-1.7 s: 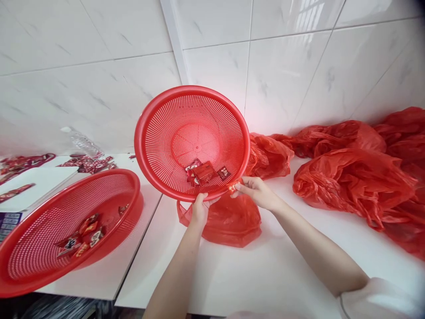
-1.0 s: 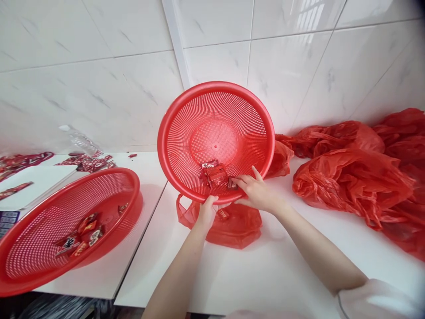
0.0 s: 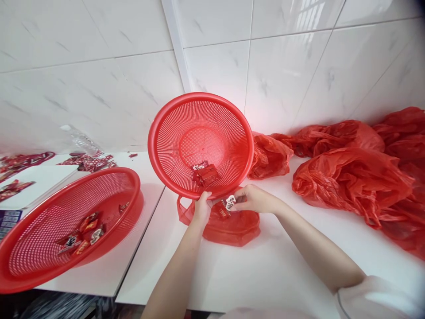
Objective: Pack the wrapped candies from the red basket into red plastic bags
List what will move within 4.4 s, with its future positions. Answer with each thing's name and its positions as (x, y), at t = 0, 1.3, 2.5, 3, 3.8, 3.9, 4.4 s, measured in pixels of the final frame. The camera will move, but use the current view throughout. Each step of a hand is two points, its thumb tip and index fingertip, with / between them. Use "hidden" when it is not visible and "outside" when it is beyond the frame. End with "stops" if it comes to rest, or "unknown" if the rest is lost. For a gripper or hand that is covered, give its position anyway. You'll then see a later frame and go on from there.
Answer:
red plastic basket: (201, 146) (220, 146) (219, 147) (219, 147) (214, 146) (212, 144) (251, 150)
dark red candy with white label: (230, 202) (234, 212) (234, 212) (234, 212) hidden hidden hidden
red and gold candy packet: (209, 175) (241, 167) (241, 174) (244, 175) (231, 206) (226, 219) (226, 219)
red and white wrapped candy: (200, 166) (200, 166) (200, 166) (200, 166) (200, 166) (200, 166) (232, 179)
left hand: (211, 191)/(212, 186) (221, 195)/(222, 185) (221, 195)/(222, 187) (220, 194)/(222, 187) (217, 193)/(219, 190) (216, 193)/(220, 188) (229, 204)/(231, 195)
right hand: (233, 211)/(232, 210) (241, 174)/(239, 171) (247, 165)/(238, 177) (250, 164)/(241, 168) (230, 187)/(236, 201) (231, 187)/(230, 191) (227, 196)/(223, 181)

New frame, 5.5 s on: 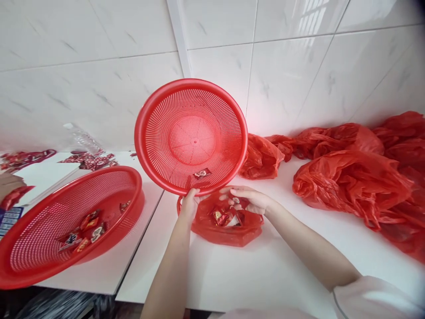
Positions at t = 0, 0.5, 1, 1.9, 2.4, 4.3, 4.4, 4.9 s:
red plastic basket: (192, 137) (215, 143) (239, 148) (210, 144) (207, 123) (58, 242) (44, 262) (66, 238)
red plastic basket: (74, 224) (74, 224) (74, 224) (74, 224) (74, 224) hidden hidden (183, 162)
red candy with round emblem: (202, 174) (202, 174) (224, 192) (226, 204) (226, 204) hidden hidden hidden
right hand: (229, 191)/(222, 194) (225, 197)/(223, 200) (229, 213)/(222, 191) (231, 194)/(234, 203) (252, 165)/(249, 173) (178, 200)/(180, 212) (155, 219)/(158, 224) (129, 227)/(118, 235)

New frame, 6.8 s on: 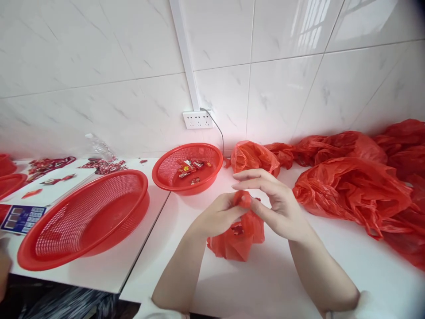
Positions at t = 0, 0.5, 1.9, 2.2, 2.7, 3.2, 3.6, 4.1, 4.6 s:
red plastic bag: (236, 230) (237, 222) (234, 216) (238, 209) (244, 186) (241, 203) (235, 210) (261, 238) hidden
left hand: (256, 202)/(249, 216) (238, 180)/(247, 187) (223, 190)/(235, 180) (220, 185)/(228, 184) (196, 179)/(201, 189) (193, 186)/(188, 198) (188, 180)/(187, 185) (189, 177)/(187, 181) (194, 176)/(192, 181)
right hand: (246, 199)/(233, 190) (246, 179)/(239, 178) (245, 174)/(249, 183) (250, 165)/(258, 182) (289, 149)/(293, 163) (274, 160)/(280, 169) (235, 193)/(237, 176) (277, 231)/(272, 238) unknown

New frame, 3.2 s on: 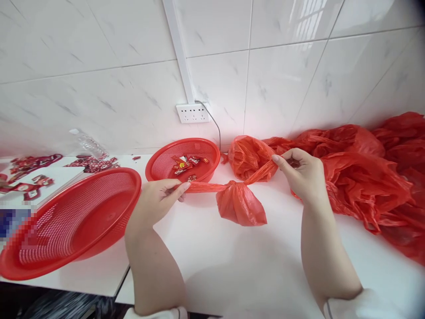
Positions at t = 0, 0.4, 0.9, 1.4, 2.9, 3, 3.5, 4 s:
red plastic bag: (240, 203) (234, 209) (261, 237) hidden hidden hidden hidden hidden
bundle of red plastic bags: (252, 158) (252, 158) (252, 158) (252, 158) (252, 159) (252, 157) (256, 168) (255, 170)
left hand: (188, 186)/(183, 198) (182, 180)/(183, 184) (184, 177)/(181, 180) (189, 175)/(187, 180) (207, 183)/(204, 188) (207, 183)/(204, 188) (210, 183)/(208, 189) (225, 185)/(226, 185)
right hand: (275, 157)/(281, 166) (234, 192)/(235, 174) (277, 229)/(272, 237) unknown

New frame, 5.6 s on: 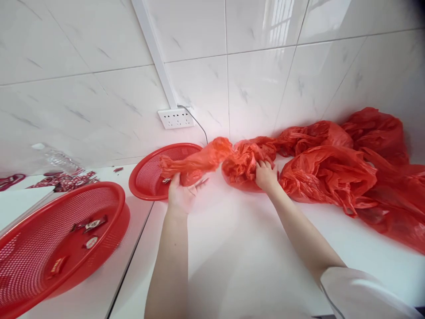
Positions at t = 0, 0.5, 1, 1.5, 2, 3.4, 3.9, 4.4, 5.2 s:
red plastic bag: (199, 162) (220, 168) (218, 165) (217, 173) (223, 188) (230, 210) (228, 223) (230, 223) (229, 216)
bundle of red plastic bags: (248, 164) (258, 163) stops
left hand: (184, 166)/(197, 161) (198, 168)/(221, 175) (181, 165)/(185, 163) (200, 173)/(197, 182) (204, 180)/(202, 181) (215, 209)/(206, 209) (224, 232)/(210, 217) (217, 241)/(224, 212) (187, 194)/(189, 188)
right hand: (258, 175)/(253, 162) (243, 172)/(241, 156) (256, 157)/(255, 158) (256, 166)/(254, 169) (254, 184)/(261, 180) (249, 209)/(246, 207) (249, 225)/(228, 211) (256, 223)/(229, 205) (223, 214)/(211, 201)

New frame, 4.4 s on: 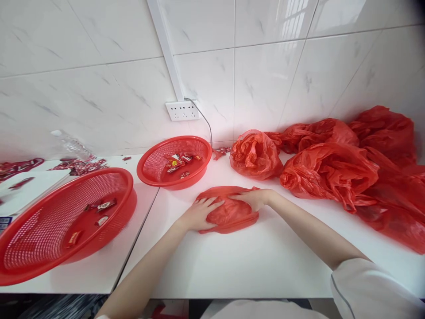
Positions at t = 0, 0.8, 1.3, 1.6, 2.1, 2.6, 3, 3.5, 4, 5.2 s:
red plastic basket: (175, 162) (179, 159) (177, 143) (198, 140) (205, 141) (190, 141) (188, 141) (198, 141) (187, 142) (196, 144)
red plastic bag: (227, 209) (226, 198) stops
small orange-red candy: hidden hidden hidden hidden (220, 176) (229, 170) (228, 182) (229, 194) (229, 194) hidden
slim dark red candy: hidden hidden hidden hidden hidden (216, 173) (216, 173) (218, 177) (230, 173) (233, 190)
red candy with white lettering: hidden hidden hidden hidden hidden (207, 167) (207, 167) (207, 167) (207, 167) (216, 176)
left hand: (215, 227)/(224, 201) (189, 182)/(191, 177) (198, 187)/(198, 185) (211, 192)/(212, 184) (217, 193)/(218, 185) (206, 189)/(207, 183) (206, 189)/(207, 182) (208, 190)/(211, 183) (202, 188)/(203, 180) (208, 190)/(210, 181)
right hand: (253, 214)/(229, 196) (222, 200)/(212, 189) (234, 194)/(226, 186) (220, 182)/(215, 175) (222, 177)/(216, 175) (232, 170)/(226, 168) (228, 179)/(230, 183) (226, 191)/(217, 181) (229, 174)/(226, 172) (223, 173)/(223, 177)

